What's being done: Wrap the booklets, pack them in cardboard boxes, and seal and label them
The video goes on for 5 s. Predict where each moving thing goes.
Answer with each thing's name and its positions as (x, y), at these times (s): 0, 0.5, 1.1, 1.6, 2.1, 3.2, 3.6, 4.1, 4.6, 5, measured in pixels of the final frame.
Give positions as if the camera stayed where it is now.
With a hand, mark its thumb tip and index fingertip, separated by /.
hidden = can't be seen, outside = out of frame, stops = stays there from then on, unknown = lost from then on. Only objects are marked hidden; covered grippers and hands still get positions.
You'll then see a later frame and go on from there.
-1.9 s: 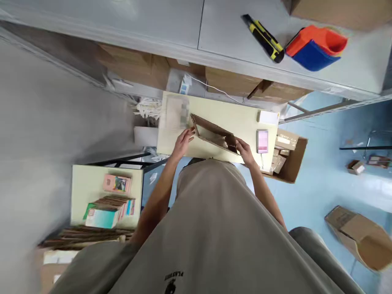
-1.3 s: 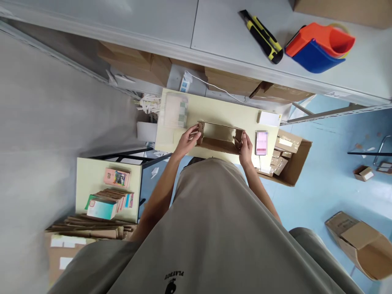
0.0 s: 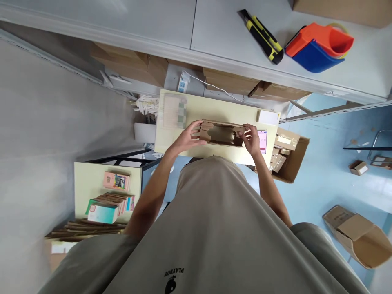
orange and blue tape dispenser: (318, 47) (318, 47) (318, 47) (318, 47) (318, 47) (318, 47) (312, 45) (260, 127) (220, 138) (202, 144)
left hand: (206, 142)/(203, 122) (202, 131)/(204, 130) (204, 136)/(203, 132) (204, 136)/(203, 130) (203, 129)/(202, 129) (237, 109)/(237, 104) (316, 74)/(313, 67) (249, 144)/(241, 140) (214, 149)/(212, 143) (190, 140)/(195, 136)
right hand: (238, 132)/(241, 126) (236, 139)/(237, 135) (235, 138)/(238, 133) (234, 138)/(238, 133) (236, 136)/(237, 133) (273, 111)/(275, 97) (304, 49)/(311, 45) (252, 138)/(248, 127) (217, 147)/(221, 141) (203, 158)/(213, 147)

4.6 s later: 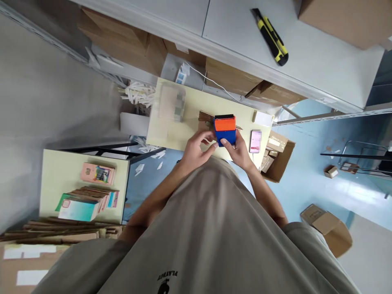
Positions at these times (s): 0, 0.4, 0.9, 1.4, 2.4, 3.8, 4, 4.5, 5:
small brown cardboard box: (211, 123) (211, 123) (211, 123) (211, 123) (215, 127) (217, 136) (214, 137) (216, 135) (218, 136)
orange and blue tape dispenser: (225, 131) (209, 135) (204, 138) (218, 139) (214, 123) (215, 121) (225, 131) (226, 138) (224, 142)
left hand: (218, 141)/(216, 136) (198, 128)/(201, 125) (194, 125)/(194, 127) (189, 123)/(189, 129) (203, 125)/(200, 122) (214, 134)/(215, 122) (213, 136)/(212, 125) (210, 129)/(206, 123) (205, 133)/(203, 136)
right hand: (222, 139)/(223, 135) (207, 149)/(215, 141) (203, 150)/(212, 140) (210, 142)/(232, 148) (202, 123)/(223, 127) (202, 122)/(223, 124) (214, 132)/(233, 138) (216, 138)/(231, 142) (217, 141)/(226, 141)

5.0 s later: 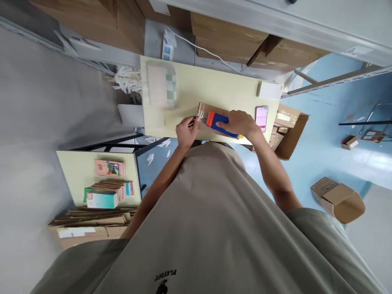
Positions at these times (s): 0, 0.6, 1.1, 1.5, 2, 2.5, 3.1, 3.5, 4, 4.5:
small brown cardboard box: (216, 118) (217, 117) (214, 115) (217, 118) (214, 115) (216, 114) (227, 114) (227, 114) (219, 114) (217, 113)
orange and blue tape dispenser: (223, 125) (221, 121) (247, 134) (257, 138) (252, 132) (245, 127) (296, 52) outside outside outside
left hand: (201, 117)/(200, 120) (201, 109)/(200, 108) (191, 103)/(193, 105) (194, 105)/(195, 106) (190, 105)/(191, 105) (192, 104)/(193, 106) (310, 77)/(328, 56) (320, 47)/(344, 11) (189, 105)/(185, 103) (192, 111)/(193, 113)
right hand: (215, 125)/(225, 123) (217, 120)/(225, 117) (244, 135)/(257, 142) (259, 139)/(272, 147) (255, 132)/(261, 134) (243, 130)/(245, 130) (306, 72)/(309, 67) outside (240, 114)/(238, 113) (236, 116)/(232, 122)

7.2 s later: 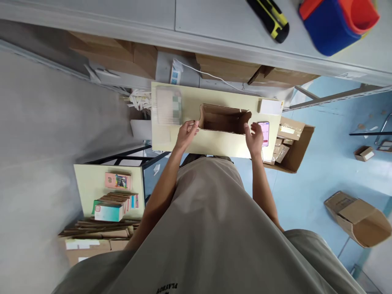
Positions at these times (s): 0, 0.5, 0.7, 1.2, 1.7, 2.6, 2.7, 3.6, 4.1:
small brown cardboard box: (225, 119) (236, 123) (236, 123) (236, 123) (236, 123) (218, 124) (218, 124) (222, 123) (223, 117)
bubble-wrapped booklets: (168, 106) (169, 105) (171, 106) (163, 103) (187, 106) (230, 112) (229, 114) (227, 124) (222, 121)
left hand: (197, 120)/(195, 122) (168, 112)/(161, 109) (170, 114)/(164, 109) (162, 112)/(162, 110) unknown
right hand: (246, 122)/(250, 123) (176, 115)/(181, 113) (178, 111)/(182, 112) (161, 107)/(171, 106) (200, 121)/(203, 114) (237, 130)/(244, 111) (238, 130)/(245, 111) (247, 129)/(251, 116) (240, 127)/(238, 121)

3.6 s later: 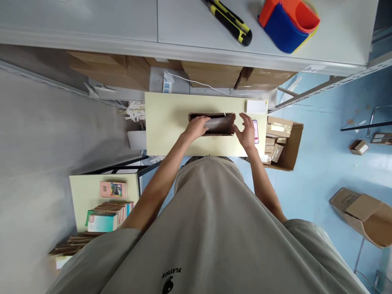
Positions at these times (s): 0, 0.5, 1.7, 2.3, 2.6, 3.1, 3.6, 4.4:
orange and blue tape dispenser: (288, 24) (288, 24) (288, 24) (288, 24) (288, 24) (288, 24) (282, 22) (217, 128)
left hand: (206, 128)/(211, 120) (197, 129)/(196, 120) (196, 123)/(196, 116) (196, 121)/(196, 121) (196, 120)/(195, 122) (214, 90)/(211, 85) (265, 70)/(263, 60) (211, 136)/(208, 132)
right hand: (234, 125)/(236, 114) (226, 124)/(225, 119) (226, 123)/(226, 119) (227, 124)/(227, 124) (228, 123)/(226, 124) (256, 90)/(255, 82) (279, 29)/(282, 38) (211, 137)/(214, 132)

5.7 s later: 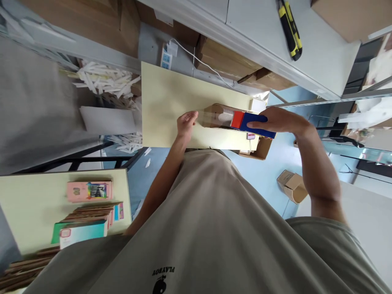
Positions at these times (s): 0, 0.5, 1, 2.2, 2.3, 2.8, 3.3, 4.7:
orange and blue tape dispenser: (251, 123) (245, 117) (243, 119) (246, 119) (252, 121) (244, 122) (242, 122) (251, 129)
left hand: (202, 109)/(199, 113) (208, 111)/(206, 115) (209, 115)/(204, 109) (216, 123)/(218, 114) (216, 123)/(217, 113) (215, 122)/(211, 108) (214, 111)/(209, 113) (210, 112)/(206, 115)
right hand: (243, 127)/(261, 130) (234, 120)/(251, 123) (234, 122)/(251, 125) (234, 121)/(251, 118) (239, 123)/(254, 119) (234, 126)/(245, 118) (234, 126)/(238, 120) (248, 131)/(249, 131)

